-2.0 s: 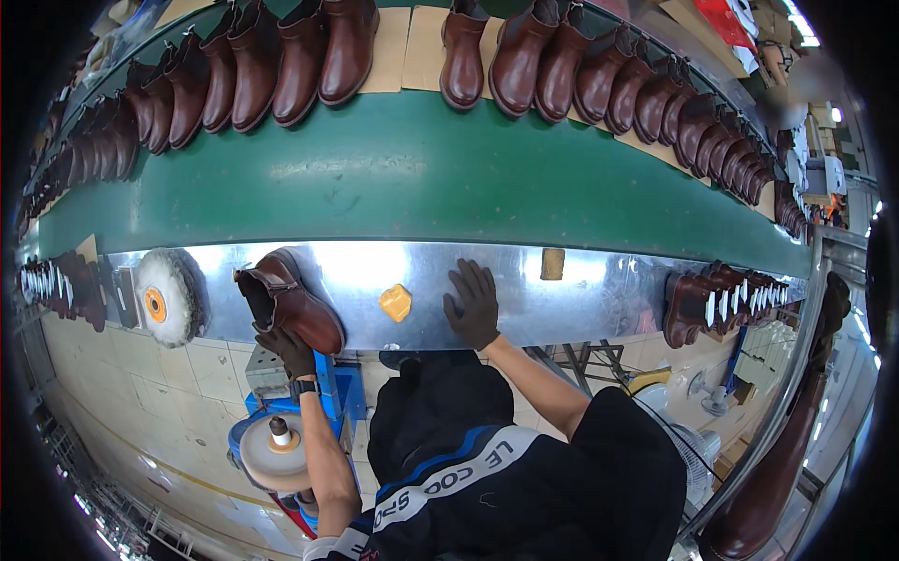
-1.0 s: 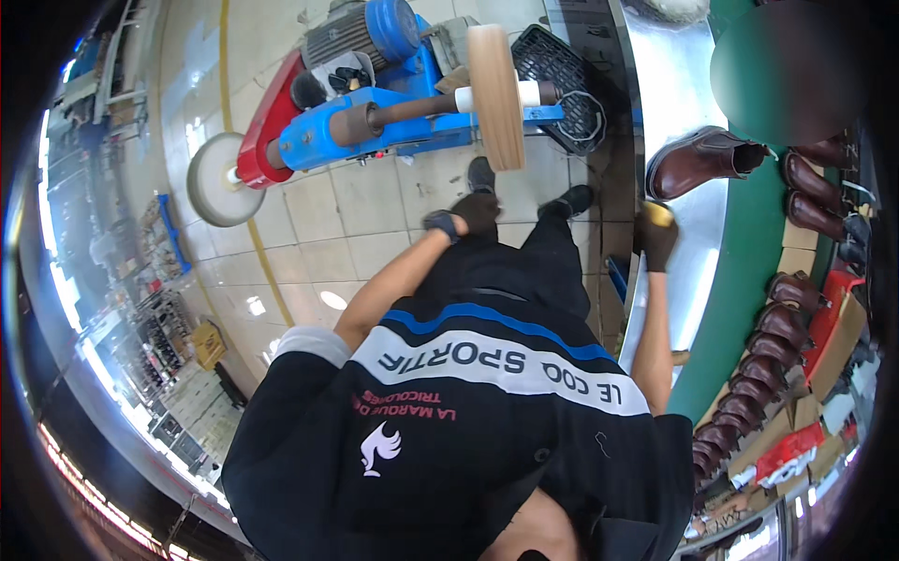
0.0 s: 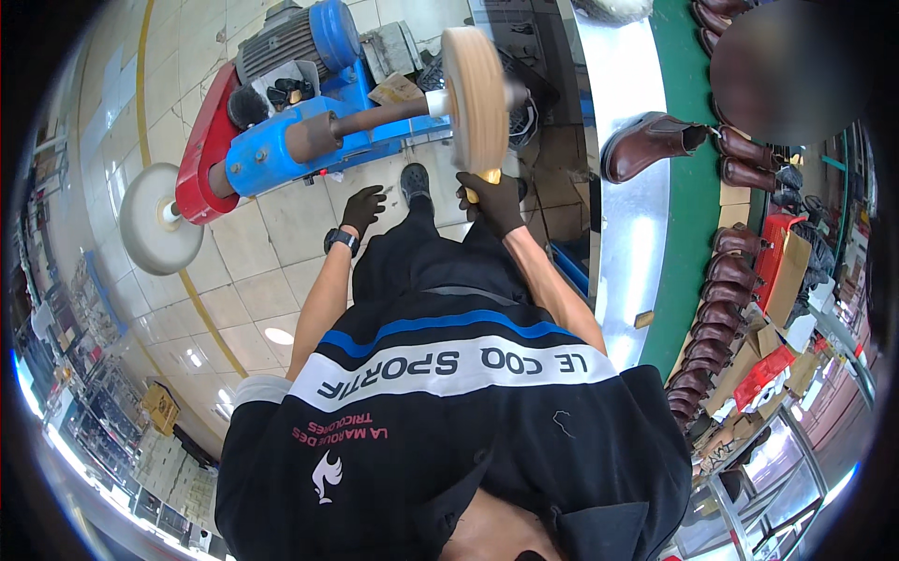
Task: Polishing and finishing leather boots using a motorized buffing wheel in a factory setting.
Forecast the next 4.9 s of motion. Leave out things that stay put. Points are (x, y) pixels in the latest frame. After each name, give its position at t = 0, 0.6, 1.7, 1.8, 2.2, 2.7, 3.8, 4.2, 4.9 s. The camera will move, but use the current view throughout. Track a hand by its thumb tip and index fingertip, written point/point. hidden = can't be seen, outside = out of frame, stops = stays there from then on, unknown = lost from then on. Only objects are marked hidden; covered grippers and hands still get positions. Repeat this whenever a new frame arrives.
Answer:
brown leather ankle boot: (650, 144) (650, 144) (624, 230) (588, 274) (541, 245) (513, 214) (464, 204) (456, 204) (500, 210)
yellow polishing wax block: (483, 184) (615, 186) hidden hidden (659, 236) stops
left hand: (377, 197)/(382, 188) (349, 217)/(353, 214) (591, 208)/(603, 201) (569, 237)/(579, 241) (460, 163)/(504, 169) (445, 121)/(487, 135) (456, 157)/(492, 168) (473, 170)/(501, 184) (431, 130)/(471, 138)
right hand: (463, 175)/(463, 180) (595, 179)/(597, 191) (656, 249)/(694, 201) (644, 294)/(654, 210) (540, 297)/(545, 268) (518, 217)/(503, 211) (477, 237)/(489, 184) (480, 220)/(480, 178) (481, 244)/(495, 225)

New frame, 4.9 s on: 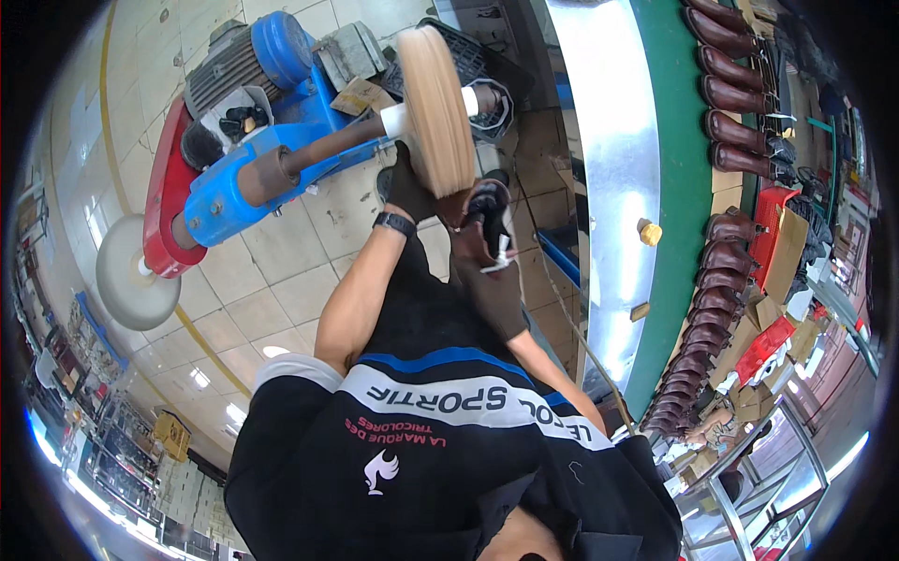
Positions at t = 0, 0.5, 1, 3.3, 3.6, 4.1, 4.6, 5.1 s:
brown leather ankle boot: (473, 224) (465, 223) (455, 216) (504, 267) (515, 279) (469, 232) (474, 209) (477, 208)
left hand: (390, 145)/(436, 144) (393, 140)/(434, 139) (396, 156)/(412, 160) (470, 196)/(495, 196) (452, 231)/(476, 244) (455, 268)/(456, 240) (450, 220)/(463, 213) (453, 236)/(461, 219)
right hand: (457, 266)/(470, 242) (458, 253)/(458, 239) (467, 229)/(440, 231) (537, 305)/(533, 249) (556, 305)/(546, 279) (470, 251)/(473, 216) (460, 209)/(466, 190) (467, 215)/(468, 197)

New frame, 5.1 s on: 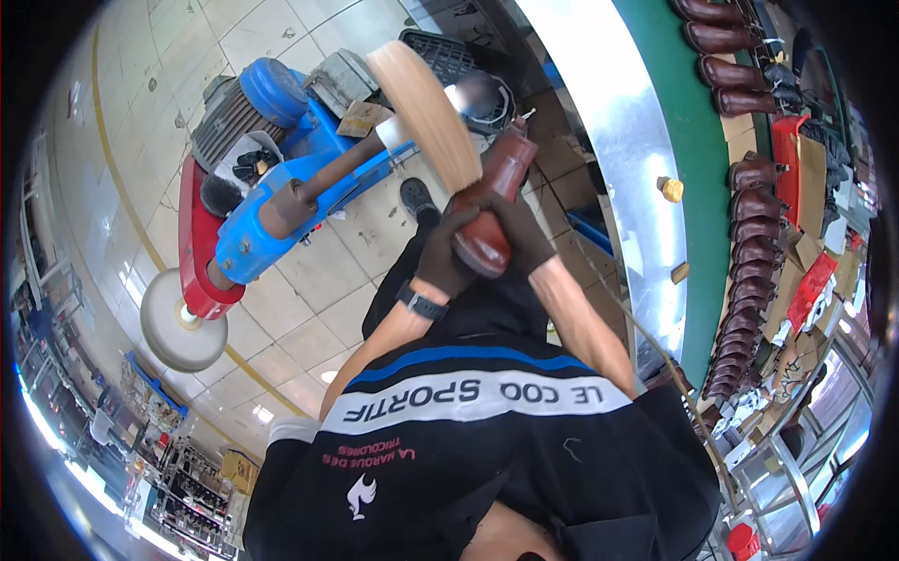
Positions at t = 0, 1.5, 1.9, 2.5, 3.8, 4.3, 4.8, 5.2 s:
brown leather ankle boot: (492, 199) (482, 236) (484, 231) (480, 251) (495, 228) (494, 221) (488, 217) (488, 212)
left hand: (474, 230)/(479, 213) (407, 189)/(436, 187) (432, 221)/(438, 213) (445, 193)/(461, 183) (462, 206)/(476, 175) (402, 161)/(475, 155) (398, 165)/(460, 162) (404, 160)/(467, 158)
right hand: (483, 208)/(482, 190) (483, 249)/(462, 248) (485, 295)/(507, 217) (504, 292)/(491, 219) (491, 262)/(524, 195) (492, 237)/(529, 185) (492, 215)/(518, 177) (499, 192)/(515, 171)

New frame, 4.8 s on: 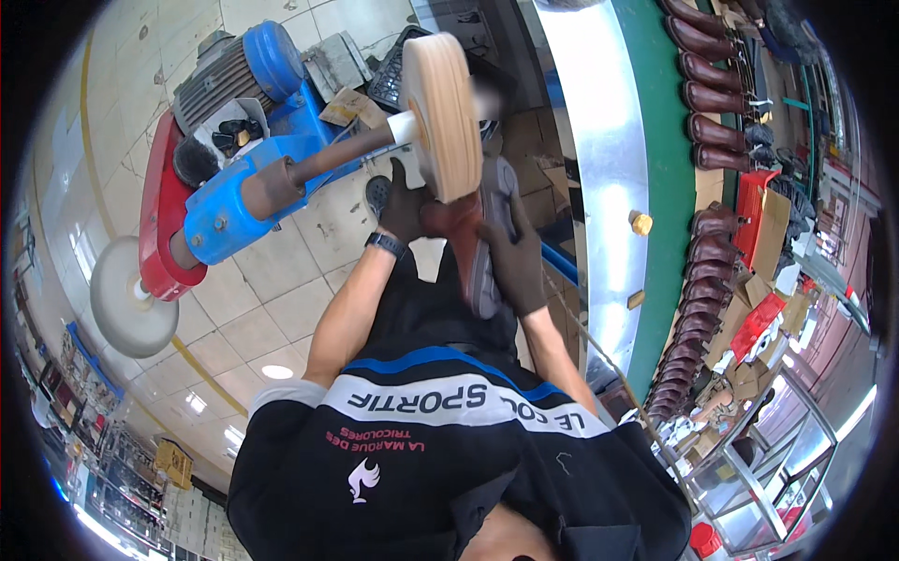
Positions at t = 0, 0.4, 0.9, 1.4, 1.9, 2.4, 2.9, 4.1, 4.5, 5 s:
brown leather ankle boot: (473, 229) (474, 224) (467, 217) (479, 197) (482, 211) (590, 244) (572, 299) (480, 216) (487, 234) (593, 298)
left hand: (390, 162)/(449, 170) (398, 158)/(457, 167) (390, 148)/(448, 162) (405, 141)/(433, 149) (436, 198)/(444, 168) (539, 244)/(543, 205) (529, 248)/(536, 209) (438, 183)/(431, 166) (440, 176)/(440, 158) (558, 274)/(573, 247)
right hand: (486, 227)/(512, 195) (494, 207)/(507, 189) (486, 186)/(477, 179) (496, 173)/(474, 179) (506, 192)/(481, 192) (578, 294)/(593, 253) (598, 347)/(606, 287) (469, 243)/(469, 229) (471, 252)/(469, 239) (638, 291)/(635, 269)

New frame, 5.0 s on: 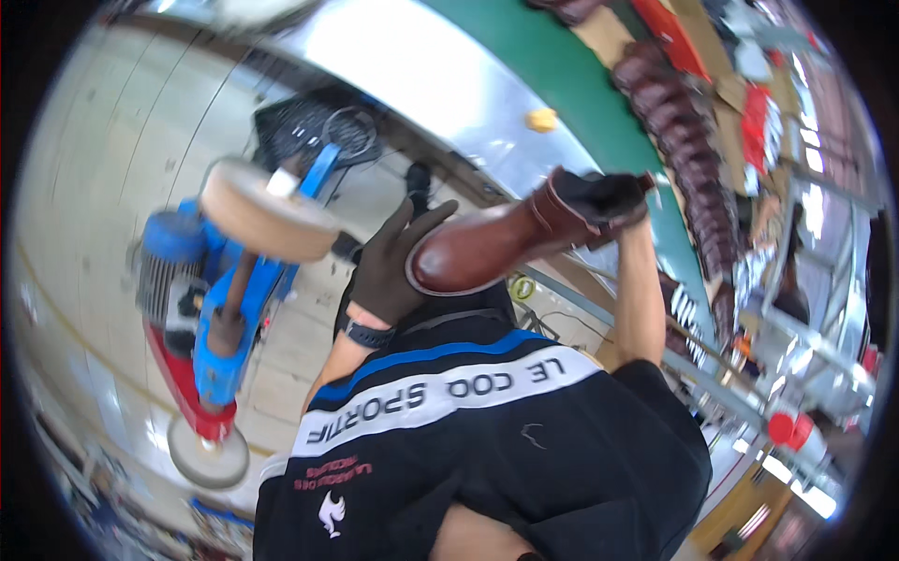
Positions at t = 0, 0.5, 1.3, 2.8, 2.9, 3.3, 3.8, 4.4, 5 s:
brown leather ankle boot: (523, 234) (598, 93) (614, 37) (629, 44) stops
brown leather ankle boot: outside outside outside outside outside (581, 30) (466, 237) (394, 306) (202, 354)
left hand: (442, 253)/(447, 215) (589, 122)/(585, 122) (407, 118)/(391, 87) (408, 109)/(393, 84) (409, 110)/(394, 84) (411, 113)/(397, 86) (374, 248)/(396, 238) (293, 339)/(317, 294) (156, 423)/(144, 386)
right hand: (578, 188)/(562, 169) (614, 108)/(591, 88) (575, 64)/(594, 67) outside/(587, 9) outside/(586, 11) (557, 25)/(575, 27) (521, 246)/(528, 182) (465, 277)/(434, 238) (515, 115)/(539, 106)

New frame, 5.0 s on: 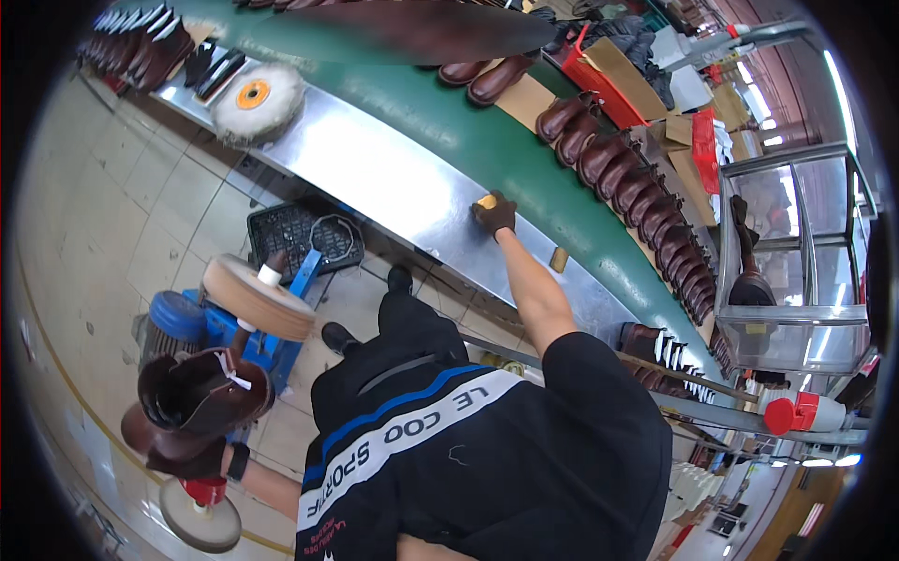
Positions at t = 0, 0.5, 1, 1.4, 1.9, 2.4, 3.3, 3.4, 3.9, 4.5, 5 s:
yellow polishing wax block: (486, 203) (341, 305) (315, 317) (312, 324) (457, 208) (463, 219) stops
brown leather ankle boot: (194, 407) (225, 423) (224, 439) (223, 431) (249, 354) (408, 304) (311, 322) (347, 318) (366, 307) (328, 325) (329, 346)
left hand: (144, 452)/(139, 423) (179, 487)/(167, 458) (187, 505)/(176, 477) (188, 492)/(177, 463) (177, 405)/(177, 366) (309, 303)/(316, 277) (254, 319)/(262, 304) (299, 299)/(312, 289) (305, 292)/(326, 282) (284, 313)/(295, 304) (323, 328)/(328, 321)
right hand: (474, 206)/(495, 193) (340, 320)/(348, 310) (313, 331)/(326, 322) (303, 336)/(324, 331) (437, 215)/(460, 205) (469, 324)/(445, 297) (300, 340)/(295, 344) (342, 329)/(335, 328) (350, 311)/(335, 325) (315, 328)/(310, 336) (355, 385)/(337, 351)

